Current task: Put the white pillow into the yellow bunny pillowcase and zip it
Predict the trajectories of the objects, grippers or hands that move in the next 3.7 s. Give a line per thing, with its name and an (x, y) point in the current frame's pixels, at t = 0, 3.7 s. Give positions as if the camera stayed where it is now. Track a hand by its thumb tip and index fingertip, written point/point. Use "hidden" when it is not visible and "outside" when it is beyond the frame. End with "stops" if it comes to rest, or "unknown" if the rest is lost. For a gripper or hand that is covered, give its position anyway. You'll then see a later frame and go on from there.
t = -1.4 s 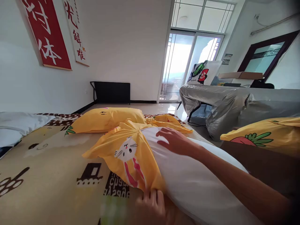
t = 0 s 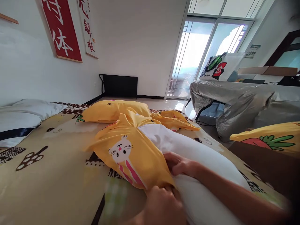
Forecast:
yellow bunny pillowcase: (129, 152) (123, 148)
white pillow: (199, 169) (194, 160)
right hand: (172, 177)/(156, 170) (150, 194)/(145, 182)

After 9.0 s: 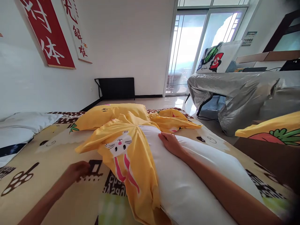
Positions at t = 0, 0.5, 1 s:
yellow bunny pillowcase: (126, 156) (117, 160) (105, 110)
white pillow: (199, 178) (195, 179) (224, 126)
left hand: (91, 167)/(91, 166) (103, 138)/(104, 150) (91, 133)/(95, 135)
right hand: (158, 134)/(164, 141) (144, 155)/(149, 163) (141, 165)/(156, 163)

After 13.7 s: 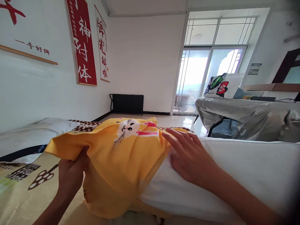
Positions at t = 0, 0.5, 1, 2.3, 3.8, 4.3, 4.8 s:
yellow bunny pillowcase: (123, 159) (114, 152) (110, 154) (77, 162) (102, 179) (108, 176) (119, 169)
white pillow: (220, 178) (204, 172) (184, 164) (202, 183) (178, 183) (195, 163) (193, 178)
right hand: (172, 149)/(162, 132) (170, 127)/(168, 125) (178, 131)/(173, 131) (181, 120)/(176, 115) (187, 217)/(170, 204) (165, 165)/(163, 168) (160, 160)/(155, 161)

